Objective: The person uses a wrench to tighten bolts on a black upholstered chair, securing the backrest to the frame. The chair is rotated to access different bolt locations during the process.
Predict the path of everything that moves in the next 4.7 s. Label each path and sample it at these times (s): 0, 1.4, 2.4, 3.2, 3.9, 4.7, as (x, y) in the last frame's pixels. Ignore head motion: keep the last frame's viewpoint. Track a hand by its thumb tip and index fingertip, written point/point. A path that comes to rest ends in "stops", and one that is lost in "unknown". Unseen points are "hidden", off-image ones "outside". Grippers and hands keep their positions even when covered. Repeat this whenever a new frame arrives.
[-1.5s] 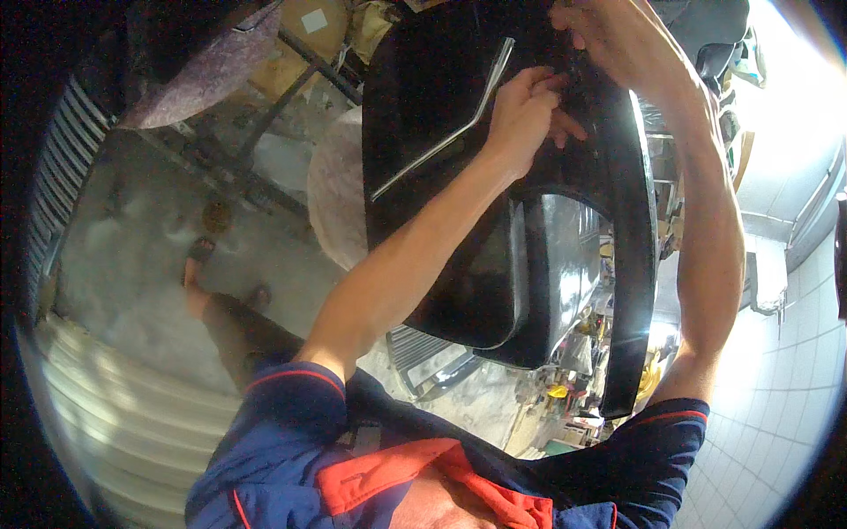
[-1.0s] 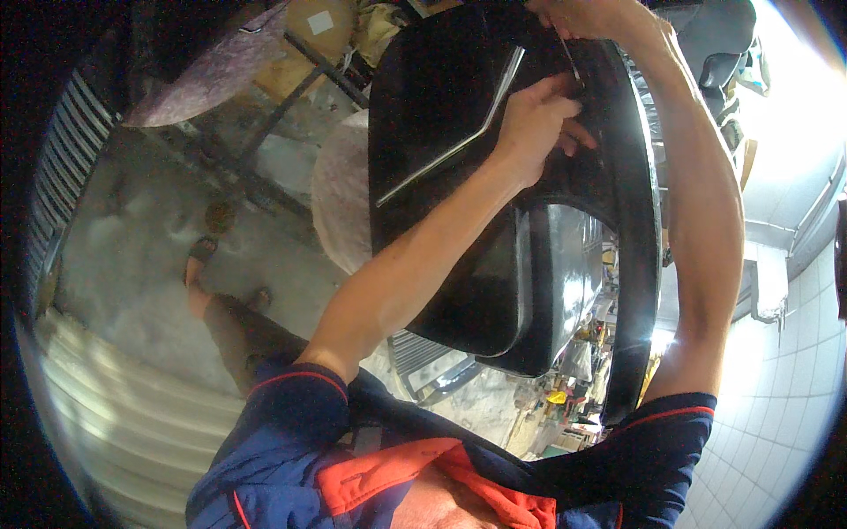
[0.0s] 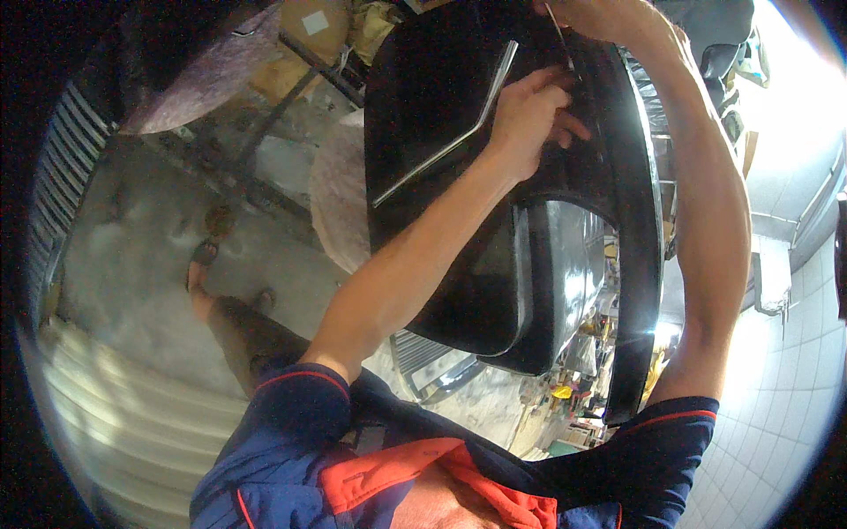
small silver combination wrench: (561, 40) hidden hidden (536, 31) (570, 46) outside
left hand: (568, 94)/(573, 74) (494, 43)/(539, 63) (498, 48)/(553, 72) (503, 44)/(554, 72) (536, 48)/(583, 82) (522, 47)/(560, 76)
right hand: outside (534, 58)/(515, 34) (547, 125)/(539, 103) (525, 13)/(517, 2) (557, 14)/(562, 13) (543, 6)/(551, 2)

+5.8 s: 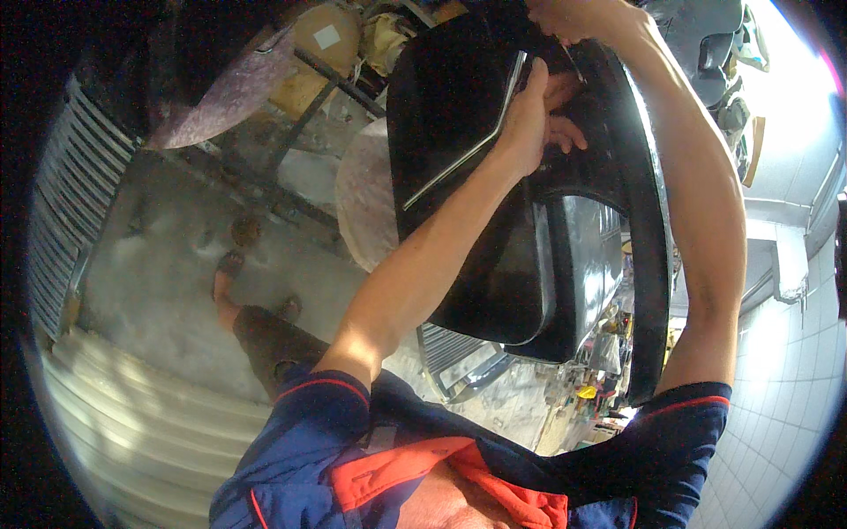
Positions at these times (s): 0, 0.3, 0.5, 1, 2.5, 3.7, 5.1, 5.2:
small silver combination wrench: (568, 54) (566, 54) (566, 54) (564, 55) hidden hidden (581, 46) (550, 12)
left hand: (535, 57)/(574, 80) (520, 57)/(561, 79) (529, 61)/(573, 83) (533, 61)/(569, 77) (525, 55)/(576, 81) (518, 56)/(560, 71) (524, 65)/(569, 84) (515, 59)/(558, 76)
right hand: (533, 16)/(549, 20) (550, 76)/(542, 59) (575, 97)/(571, 77) (529, 18)/(542, 21) (559, 65)/(556, 44) (564, 122)/(561, 105) (580, 77)/(573, 57) (553, 31)/(562, 30)

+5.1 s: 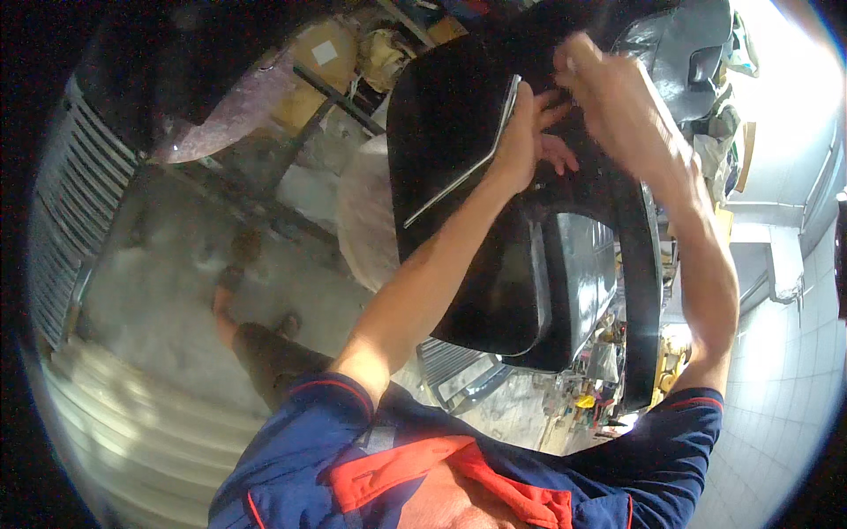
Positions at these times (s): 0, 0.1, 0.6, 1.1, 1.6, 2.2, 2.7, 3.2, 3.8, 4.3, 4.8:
small silver combination wrench: (572, 65) (543, 31) (549, 68) (535, 97) (569, 70) (554, 69) (556, 70) (532, 47) (564, 54) (554, 69) (559, 72)
left hand: (517, 83)/(561, 98) (509, 78)/(550, 91) (512, 71)/(558, 87) (514, 73)/(561, 95) (558, 116)/(562, 102) (566, 109)/(571, 94) (557, 109)/(566, 93) (558, 105)/(566, 102) (556, 101)/(566, 96) (558, 106)/(562, 89) (563, 120)/(571, 96)
right hand: (571, 95)/(563, 75) (545, 50)/(553, 49) (524, 41)/(533, 46) (550, 109)/(550, 95) (563, 27)/(572, 22) (526, 49)/(523, 41) (518, 27)/(511, 21) (540, 62)/(543, 47) (564, 75)/(565, 56) (515, 26)/(515, 26) (520, 25)/(522, 23)

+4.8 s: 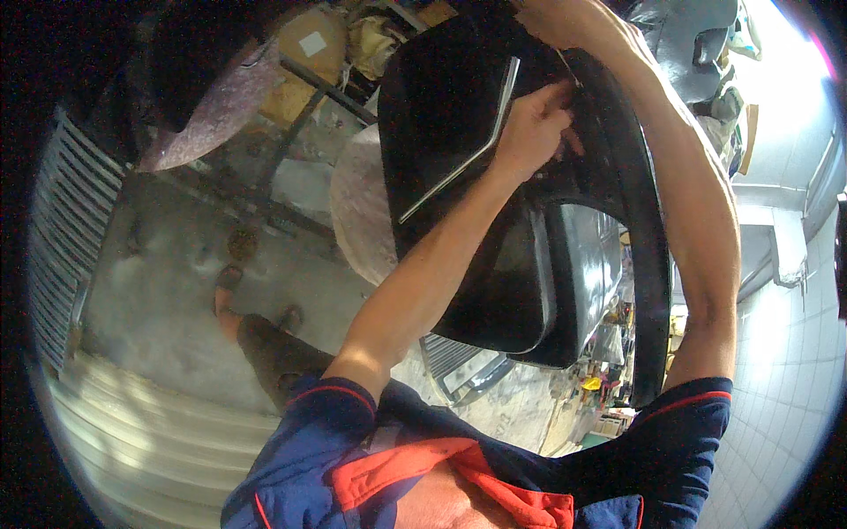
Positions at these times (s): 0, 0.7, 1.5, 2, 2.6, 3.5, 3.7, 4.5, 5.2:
small silver combination wrench: (564, 61) (534, 35) (555, 106) (597, 105) (613, 87) (586, 79) (580, 78) (595, 121) (610, 138)
left hand: (569, 112)/(577, 87) (567, 107)/(576, 97) (563, 106)/(559, 96) (598, 172)/(592, 159) (579, 159)/(583, 137) (573, 160)/(592, 163) (586, 165)/(602, 153) (597, 170)/(608, 166) (620, 209)/(603, 158)
right hand: (520, 12)/(522, 9) (543, 51)/(552, 38) (560, 109)/(560, 91) (607, 60)/(616, 47) (603, 107)/(614, 94) (575, 211)/(575, 186) (579, 102)/(586, 89) (566, 72)/(567, 70) (609, 158)/(612, 145)

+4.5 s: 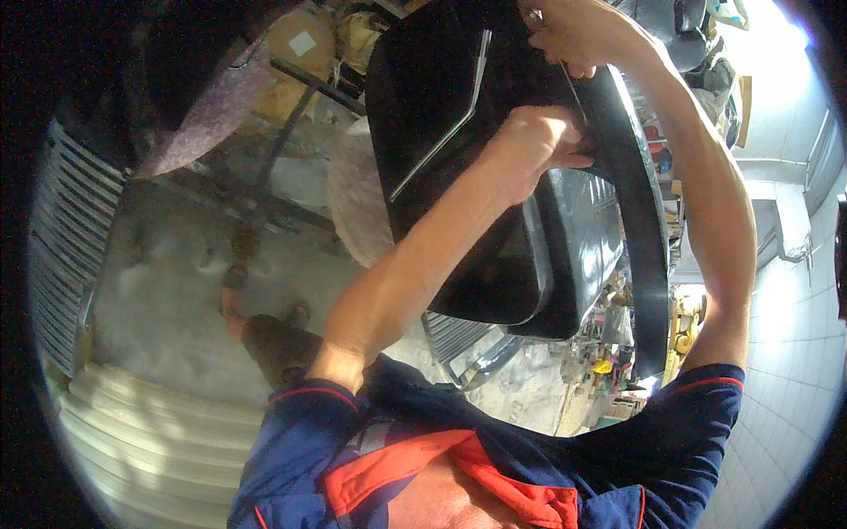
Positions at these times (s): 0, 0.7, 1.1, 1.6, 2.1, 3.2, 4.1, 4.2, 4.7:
small silver combination wrench: (568, 79) (576, 84) (562, 78) (563, 82) (569, 171) (584, 103) (576, 166) (574, 174) (652, 84)
left hand: (575, 127)/(586, 123) (603, 166)/(579, 114) (556, 115)/(568, 103) (574, 147)/(586, 132) (587, 160)/(580, 126) (615, 186)/(612, 162) (601, 170)/(584, 153) (602, 172)/(585, 156) (600, 177)/(576, 119)
right hand: (533, 34)/(534, 32) (578, 104)/(579, 92) (514, 17)/(516, 10) (523, 23)/(524, 22) (575, 170)/(574, 144) (542, 52)/(555, 47) (571, 159)/(567, 132) (581, 176)/(573, 149) (627, 99)/(623, 78)

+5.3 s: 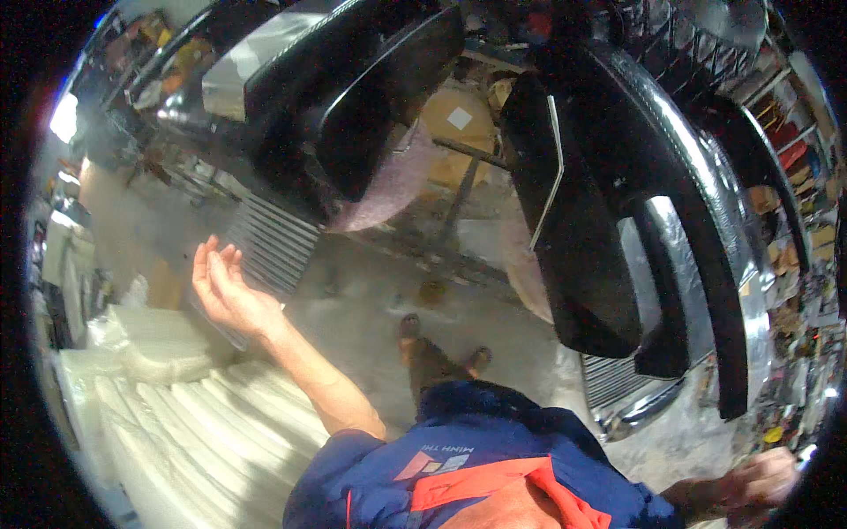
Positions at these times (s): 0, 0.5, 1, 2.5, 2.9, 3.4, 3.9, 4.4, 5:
small silver combination wrench: (561, 192) (502, 248) (513, 260) (466, 33) (339, 103) hidden hidden hidden (442, 172)
black upholstered barber chair: (285, 106) (324, 38) (326, 46) (320, 67) (284, 93) (271, 27) (260, 62) (265, 34) (316, 47)
left hand: (219, 249)/(212, 240) (282, 122)/(231, 125) (264, 138)/(235, 128) (190, 147)/(188, 140) (130, 103)/(137, 87) (239, 85)/(286, 5) (263, 85)/(298, 14) (332, 32)/outside (341, 28)/outside
right hand: (739, 452)/(740, 448) (494, 257)/(494, 250) (504, 263)/(506, 258) (475, 31)/(480, 36) (350, 51)/(341, 48) (376, 40)/(365, 41) (419, 77)/(407, 78) (397, 51)/(390, 54) (451, 151)/(437, 164)

